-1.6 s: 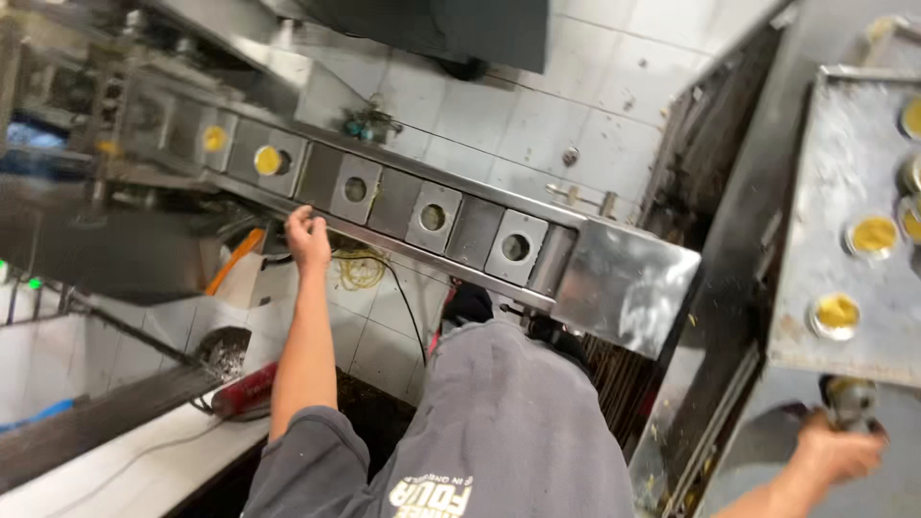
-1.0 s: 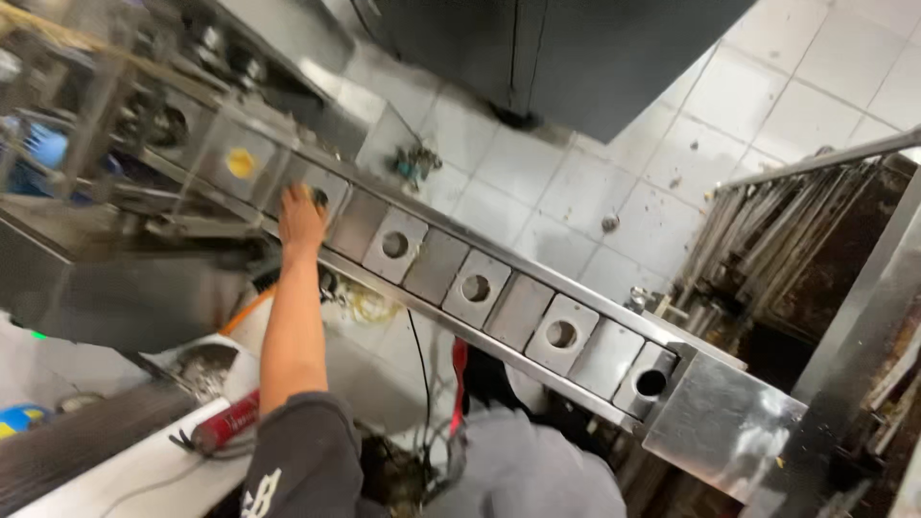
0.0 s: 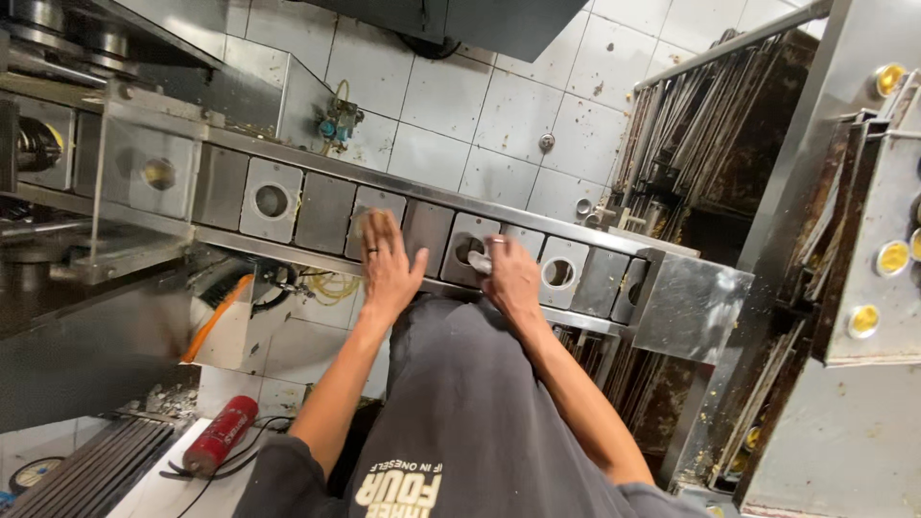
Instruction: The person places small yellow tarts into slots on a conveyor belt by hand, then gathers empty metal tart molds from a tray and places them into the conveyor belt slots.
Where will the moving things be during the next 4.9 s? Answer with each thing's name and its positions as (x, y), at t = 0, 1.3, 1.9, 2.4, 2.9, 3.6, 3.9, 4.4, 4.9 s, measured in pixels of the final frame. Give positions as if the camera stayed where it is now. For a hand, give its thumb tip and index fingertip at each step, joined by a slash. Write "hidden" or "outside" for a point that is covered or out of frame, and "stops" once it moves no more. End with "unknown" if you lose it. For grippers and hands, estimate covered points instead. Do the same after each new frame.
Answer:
metal tart mold with yellow dough: (374, 227) (238, 197) (238, 197) (238, 197) hidden hidden hidden hidden hidden
metal tart mold with yellow dough: (482, 260) (528, 263) (512, 259) (481, 244) hidden hidden hidden hidden hidden
left hand: (427, 252)/(394, 213) (443, 262)/(445, 227) (481, 277)/(491, 248) (480, 284)/(486, 249) (655, 258)/(674, 238) outside (914, 251)/(901, 216) (894, 264)/(856, 238) outside
right hand: (483, 273)/(494, 246) (511, 266)/(525, 250) (520, 261)/(525, 246) (880, 297)/(900, 293) outside outside (897, 263)/(915, 266) outside outside

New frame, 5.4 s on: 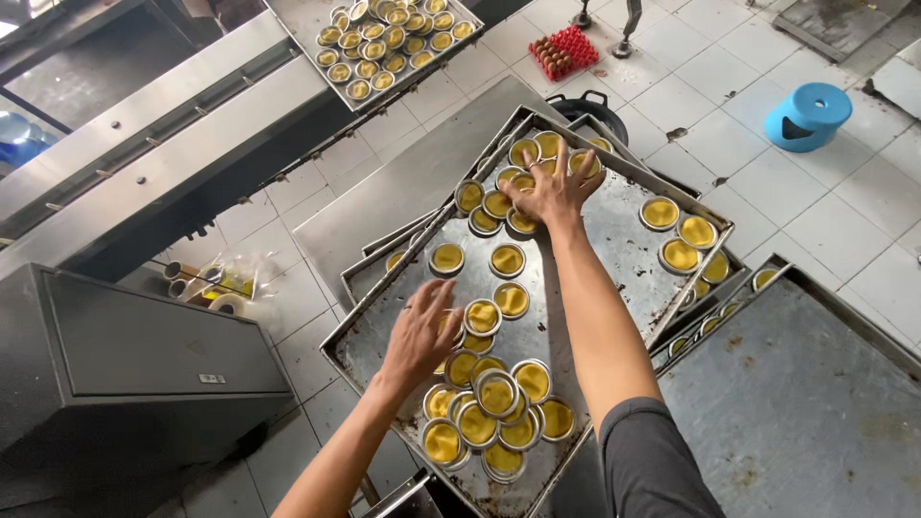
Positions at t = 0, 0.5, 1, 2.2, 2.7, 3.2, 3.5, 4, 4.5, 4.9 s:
large stack of tart molds with dough: hidden hidden hidden (489, 395) (489, 393) (518, 394) (550, 396) (560, 367) (526, 329) (536, 306)
small stack of tart molds with dough: hidden hidden hidden (453, 324) (453, 324) (453, 324) (453, 324) (471, 321) (446, 335) (444, 329)
left hand: (463, 312)/(457, 280) (487, 270)/(493, 239) (417, 322)/(414, 307) (450, 372)/(426, 372) (451, 363)/(456, 357) (507, 355)/(505, 351) (432, 307)/(444, 328) (495, 263)/(472, 243) (444, 293)/(426, 304) (461, 273)/(437, 282)
right hand: (505, 186)/(527, 160) (604, 240)/(620, 216) (509, 356)/(523, 334) (457, 388)/(522, 369) (461, 380)/(505, 357) (516, 366)/(531, 343) (560, 372)/(565, 351) (558, 337)/(578, 319) (498, 311)/(519, 294) (513, 288)/(535, 274)

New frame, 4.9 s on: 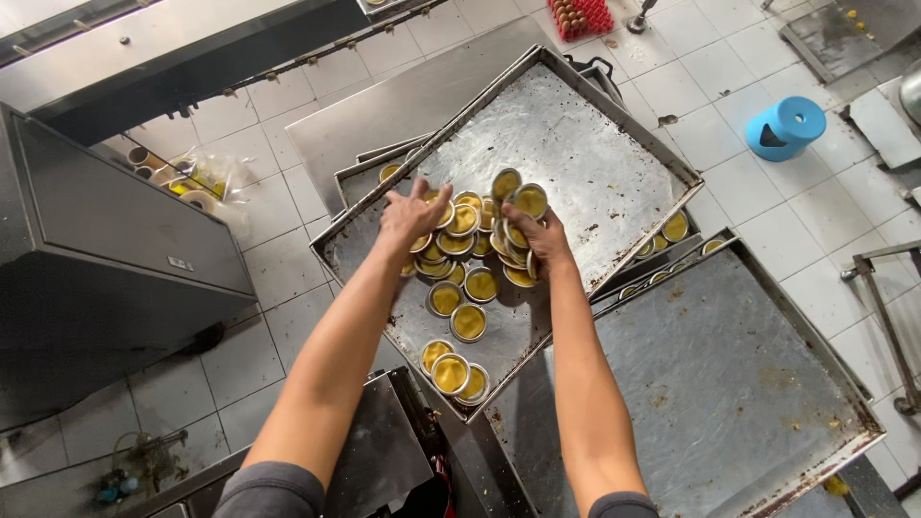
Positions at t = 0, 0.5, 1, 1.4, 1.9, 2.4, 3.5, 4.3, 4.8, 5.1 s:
large stack of tart molds with dough: (518, 230) (498, 242) (488, 246) (484, 249) (502, 331) (332, 504) outside outside outside outside
small stack of tart molds with dough: (439, 223) (452, 230) (441, 248) (432, 259) (326, 376) outside outside outside outside outside
left hand: (457, 184)/(432, 193) (474, 205)/(438, 214) (434, 203)/(459, 219) (428, 212)/(454, 226) (337, 318)/(361, 305) outside outside outside outside outside
right hand: (501, 208)/(522, 203) (481, 199)/(488, 205) (500, 197)/(459, 217) (498, 203)/(465, 223) (521, 295)/(483, 308) (351, 468)/(315, 479) outside outside outside outside

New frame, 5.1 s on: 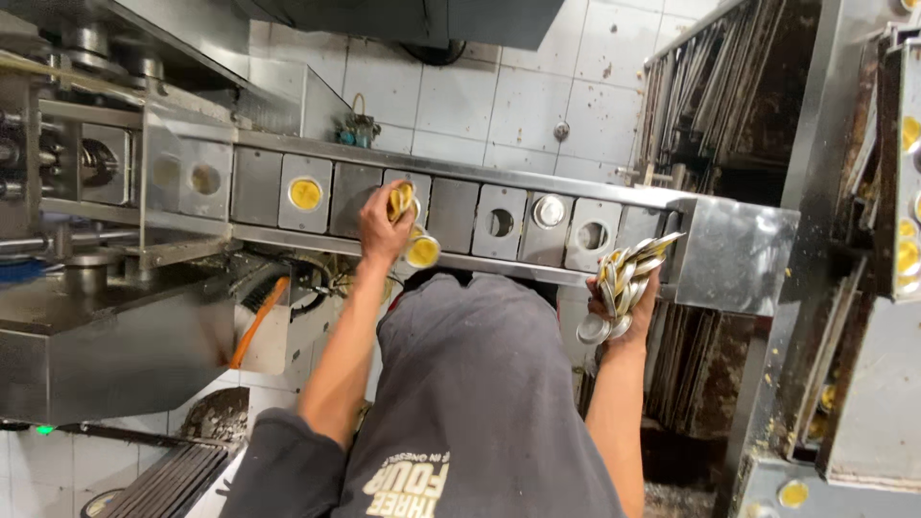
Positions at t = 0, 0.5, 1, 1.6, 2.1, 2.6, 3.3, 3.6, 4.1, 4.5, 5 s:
large stack of tart molds with dough: (625, 285) (569, 237) (486, 228) (437, 237) (438, 238) (442, 238) (426, 243) (427, 251) (434, 249) stops
small stack of tart molds with dough: (409, 219) (410, 222) (342, 230) (278, 217) (310, 194) (280, 201) (284, 204) (276, 194) (273, 206) (263, 206) (277, 187)
metal tart mold with yellow dough: hidden hidden hidden hidden hidden hidden hidden hidden (36, 159) outside outside
left hand: (410, 211)/(405, 184) (414, 230)/(408, 200) (344, 226)/(328, 203) (283, 221)/(256, 194) (311, 199)/(303, 186) (279, 202)/(267, 182) (292, 207)/(277, 194) (281, 190)/(268, 176) (277, 219)/(260, 197) (270, 211)/(256, 200) (286, 192)/(275, 175)
right hand: (661, 262)/(609, 263) (585, 212)/(554, 223) (498, 193)/(474, 205) (449, 205)/(430, 222) (451, 204)/(429, 222) (459, 215)/(434, 221) (441, 214)/(416, 224) (444, 215)/(417, 227) (448, 225)/(423, 231) (454, 229)/(433, 234) (453, 228)/(425, 232)

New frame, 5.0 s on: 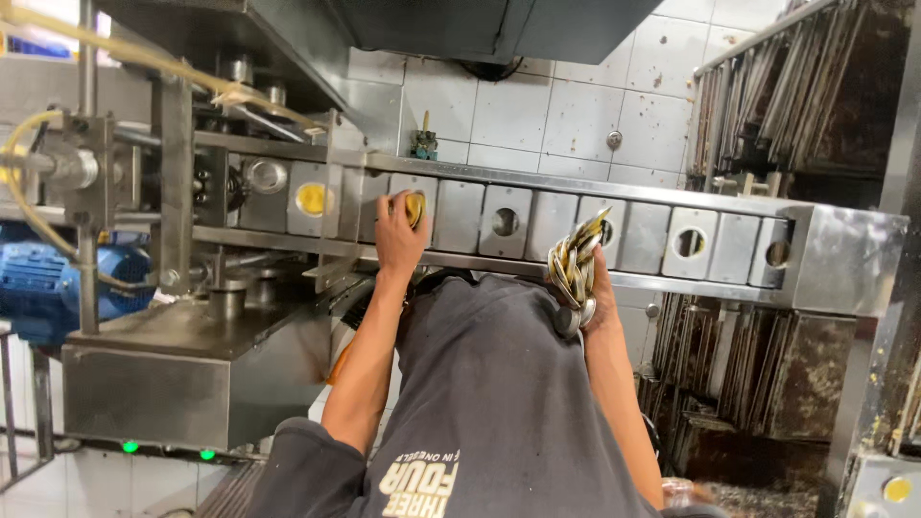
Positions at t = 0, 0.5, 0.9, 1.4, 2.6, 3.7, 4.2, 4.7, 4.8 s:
large stack of tart molds with dough: (576, 269) (572, 268) (557, 266) (552, 262) (549, 263) (548, 273) (566, 282) (558, 278) (556, 281)
small stack of tart molds with dough: (413, 209) (421, 219) (427, 227) (407, 232) (397, 221) (410, 251) (448, 225) (426, 245) (421, 244)
metal tart mold with yellow dough: hidden hidden (436, 219) (394, 208) (297, 198) hidden hidden hidden hidden
metal tart mold with yellow dough: hidden hidden hidden hidden hidden hidden (482, 199) (446, 202) (435, 203)
left hand: (422, 213)/(411, 197) (438, 228)/(429, 224) (435, 230)/(436, 219) (418, 239)/(401, 226) (414, 225)/(387, 204) (428, 257)/(398, 239) (464, 241)/(446, 216) (440, 259)/(422, 234) (437, 257)/(419, 229)
right hand: (596, 243)/(563, 247) (594, 237)/(562, 243) (569, 242)/(546, 246) (565, 239)/(540, 243) (564, 238)/(540, 240) (566, 242)/(536, 245) (590, 256)/(558, 259) (582, 249)/(552, 256) (581, 250)/(552, 256)

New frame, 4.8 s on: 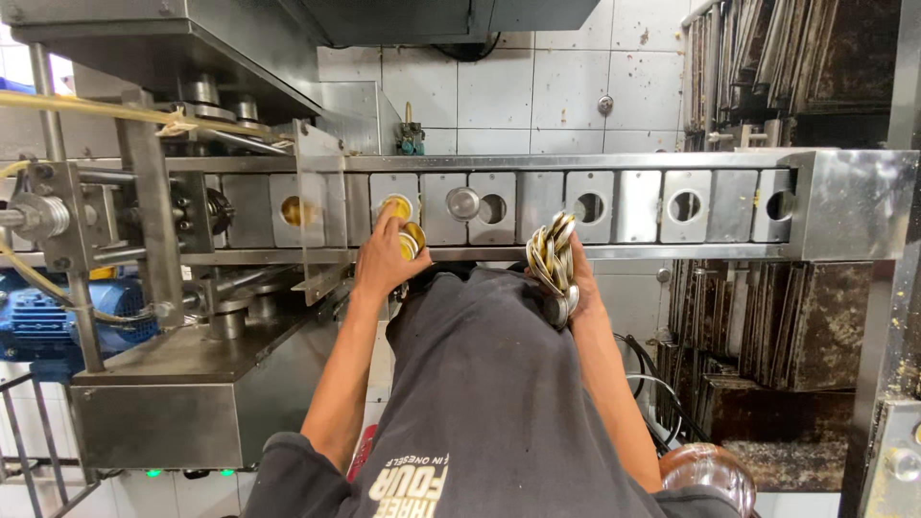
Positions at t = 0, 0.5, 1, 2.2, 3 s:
small stack of tart molds with dough: (410, 242) (435, 223) (415, 241) (417, 251) (396, 219)
metal tart mold with yellow dough: (396, 209) (328, 206) (328, 206) hidden hidden
left hand: (428, 252)/(406, 226) (453, 238)/(432, 207) (437, 244)/(415, 218) (434, 259)/(412, 231) (408, 227)/(382, 205)

